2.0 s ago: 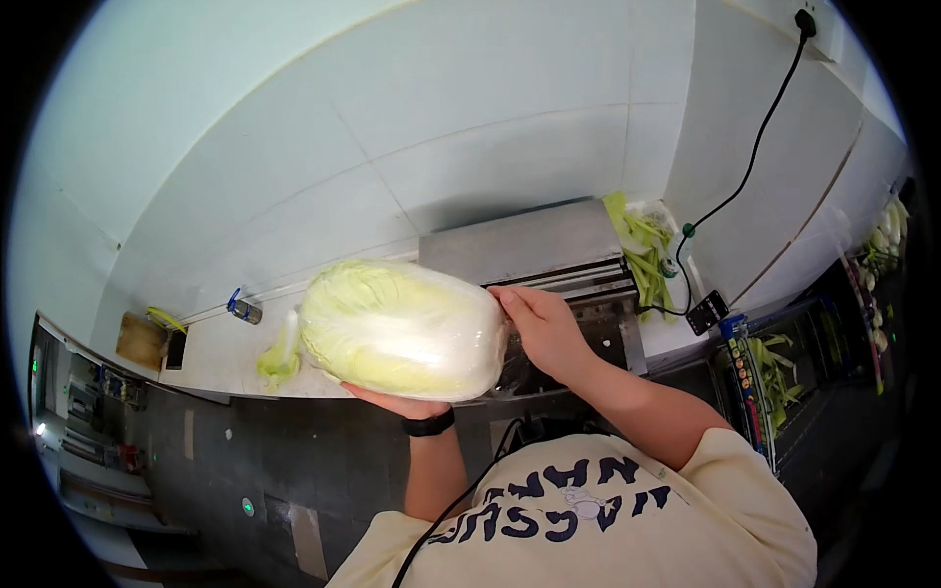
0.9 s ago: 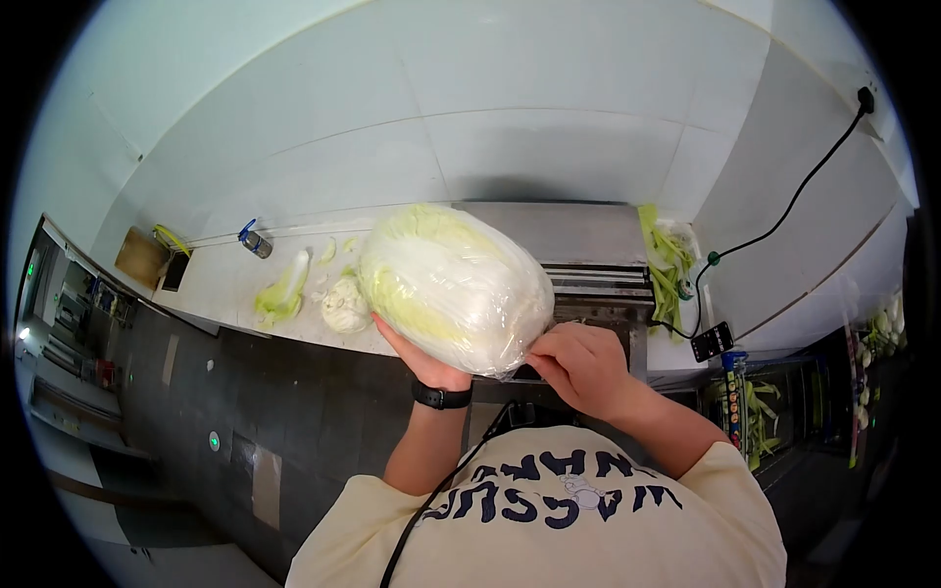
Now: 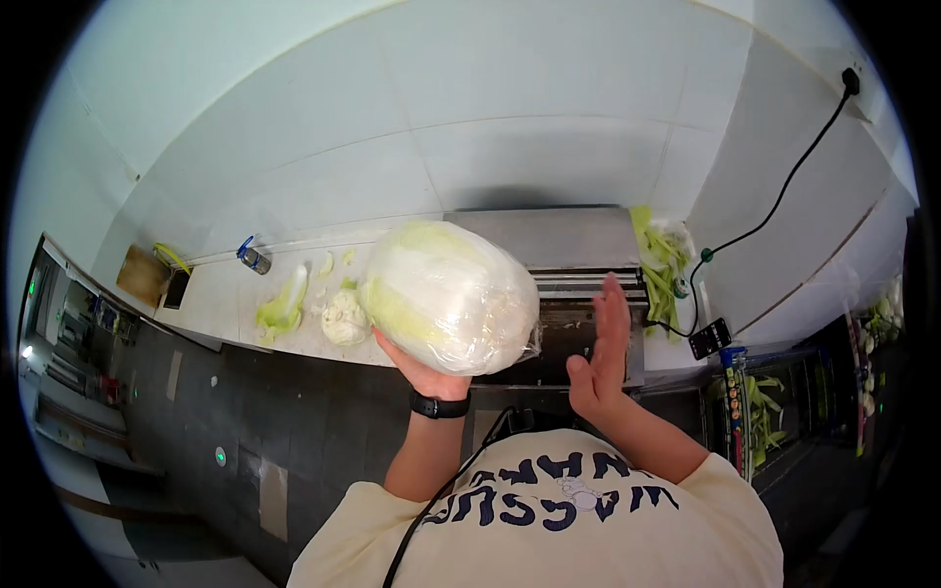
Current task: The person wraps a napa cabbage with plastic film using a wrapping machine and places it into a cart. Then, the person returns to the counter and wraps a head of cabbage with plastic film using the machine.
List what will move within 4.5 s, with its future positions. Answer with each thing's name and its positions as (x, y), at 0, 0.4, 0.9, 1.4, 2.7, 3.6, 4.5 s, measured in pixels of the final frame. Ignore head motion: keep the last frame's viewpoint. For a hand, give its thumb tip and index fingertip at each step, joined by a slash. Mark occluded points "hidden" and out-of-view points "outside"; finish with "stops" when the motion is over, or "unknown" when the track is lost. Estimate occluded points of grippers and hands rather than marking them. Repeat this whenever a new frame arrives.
plastic-wrapped napa cabbage: (450, 297) (455, 292) (448, 294) (442, 296) (440, 312) (448, 344) (460, 342)
right hand: (570, 350)/(609, 292) (544, 333)/(544, 344) (534, 329)/(535, 339) (527, 330)/(529, 336) (505, 415)/(492, 350) (492, 289)/(464, 265) (471, 275)/(441, 237)

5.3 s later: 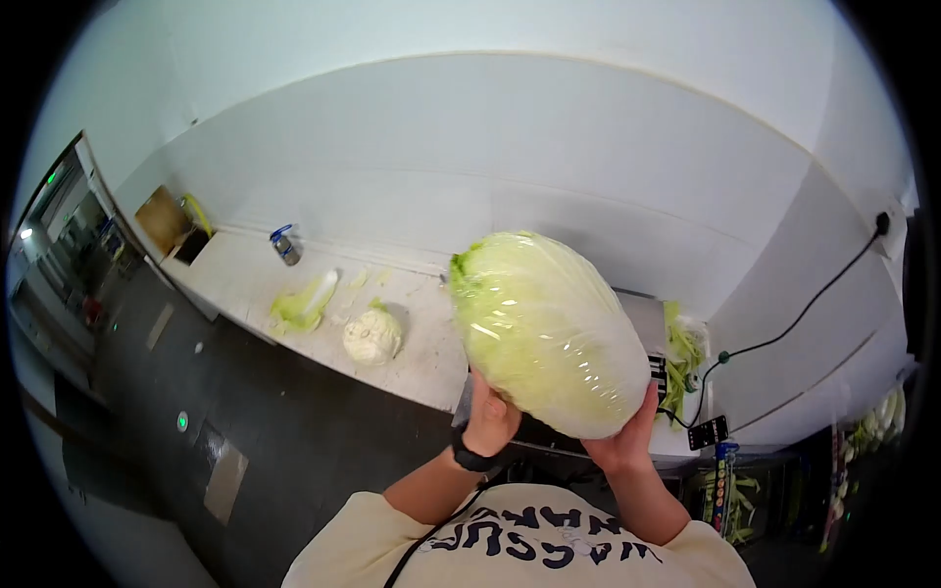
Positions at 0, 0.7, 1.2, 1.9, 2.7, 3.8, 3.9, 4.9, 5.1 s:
plastic-wrapped napa cabbage: (547, 332) (579, 451) outside hidden hidden hidden hidden hidden hidden
left hand: (479, 399)/(487, 326) (516, 374)/(539, 352) (659, 552)/(680, 541) unknown
right hand: (656, 382)/(604, 356) (624, 523)/(635, 469) outside unknown

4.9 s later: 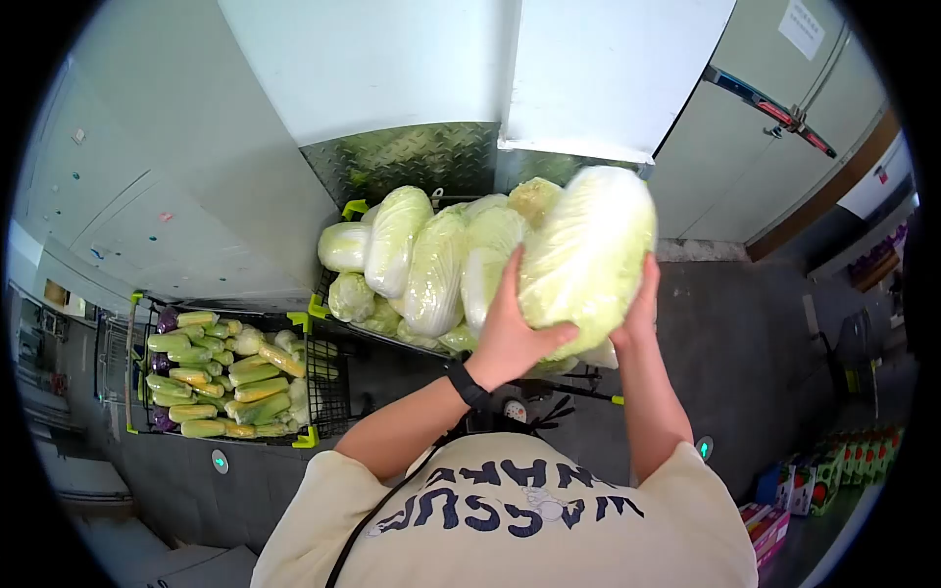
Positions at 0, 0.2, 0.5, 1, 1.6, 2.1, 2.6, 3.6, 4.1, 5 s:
plastic-wrapped napa cabbage: (588, 259) (576, 250) (579, 241) (581, 244) (588, 247) (585, 252) (576, 245) (576, 249) (483, 140) (452, 173)
left hand: (575, 330)/(519, 248) (560, 304)/(509, 252) (580, 280)/(519, 235) (586, 280)/(536, 232) (635, 256)/(632, 216) (634, 254)/(616, 224) (486, 381)/(483, 370) (574, 170)/(566, 188) (444, 110)/(464, 133) (418, 177)/(427, 194)
right hand: (650, 251)/(606, 238) (622, 225)/(582, 224) (617, 217)/(584, 214) (604, 230)/(603, 205) (599, 315)/(620, 261) (597, 320)/(625, 269) (640, 285)/(656, 252) (601, 297)/(609, 291) (498, 128)/(531, 105) (450, 133)/(467, 134)

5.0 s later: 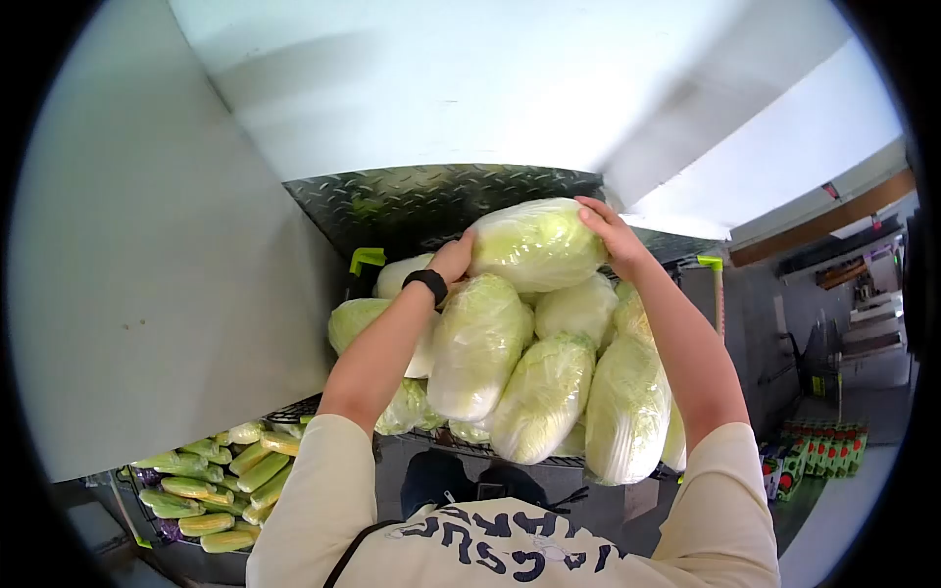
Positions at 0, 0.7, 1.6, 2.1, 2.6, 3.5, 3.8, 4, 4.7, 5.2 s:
plastic-wrapped napa cabbage: (538, 244) (504, 250) (498, 256) (498, 257) (504, 252) (504, 252) (504, 252) (504, 252) hidden hidden
left hand: (474, 231)/(479, 250) (463, 261)/(438, 260) (494, 335)/(456, 288) (486, 324)/(451, 288) (472, 322)/(461, 292) outside outside outside outside (147, 582)/(153, 579)
right hand: (577, 214)/(576, 200) (538, 254)/(547, 220) (488, 248)/(493, 217) (488, 229)/(500, 212) (647, 277)/(648, 241) outside/(515, 581) outside/(419, 582) outside/(391, 584) (234, 565)/(237, 557) (157, 533)/(162, 529)

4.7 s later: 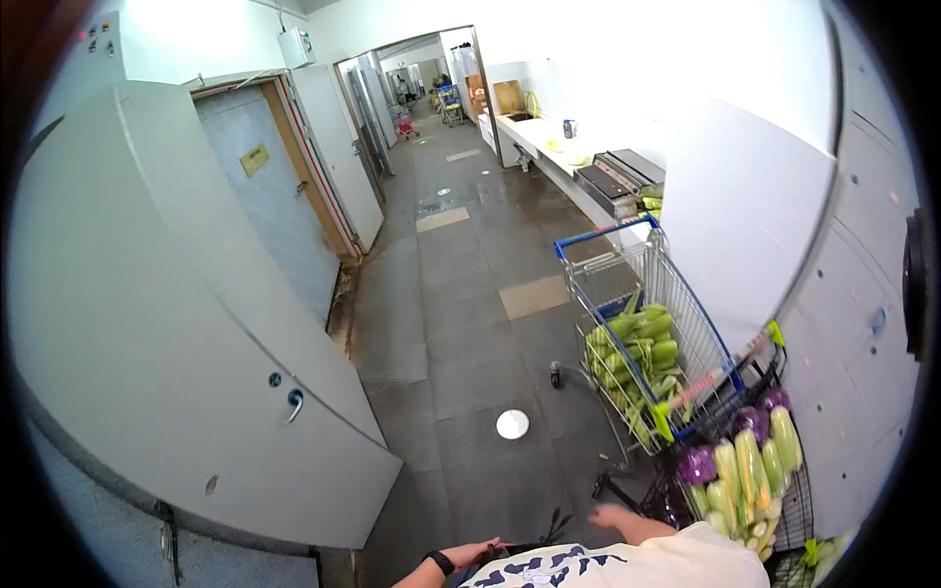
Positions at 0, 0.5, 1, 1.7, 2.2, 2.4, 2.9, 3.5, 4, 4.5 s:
round pale green cabbage: (579, 160) (579, 160) (579, 160) (579, 160) (578, 161) (577, 161) (575, 141) (558, 130) (572, 126) (595, 138)
left hand: (502, 539)/(515, 551) (430, 332)/(438, 345) (433, 287)/(432, 295) (485, 169)/(485, 173) (546, 141)/(548, 144) (565, 149)/(566, 154) (570, 131)/(573, 136) (553, 115)/(562, 121) (560, 114)/(575, 113) (587, 124)/(592, 111)
right hand: (586, 522)/(593, 521) (538, 382)/(543, 390) (529, 264)/(529, 275) (548, 158)/(552, 165) (578, 151)/(584, 164) (578, 150)/(583, 164) (572, 131)/(577, 142) (550, 122)/(556, 133) (560, 120)/(573, 130) (590, 132)/(601, 134)

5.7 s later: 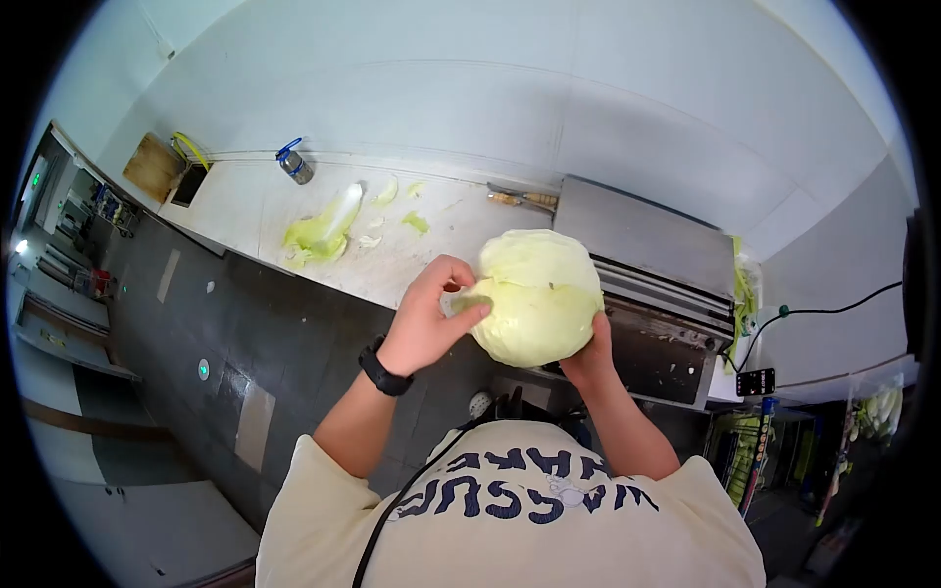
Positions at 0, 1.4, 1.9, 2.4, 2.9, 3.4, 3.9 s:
round pale green cabbage: (535, 297) (391, 255) (387, 244) (388, 243) (395, 253) (320, 180) (272, 175)
pale outer leaf of round cabbage: hidden hidden (367, 264) (309, 219) (326, 201) (326, 201) hidden
left hand: (482, 313)/(473, 286) (394, 273)/(396, 266) (354, 285)/(352, 281) (312, 232)/(303, 220) (394, 251)/(413, 267) (321, 192)/(323, 181) (272, 160)/(277, 142)
right hand: (599, 311)/(562, 283) (439, 260)/(459, 271) (411, 236)/(438, 249) (432, 231)/(428, 246) (440, 246)/(447, 252) (358, 189)/(399, 168) (302, 197)/(356, 153)

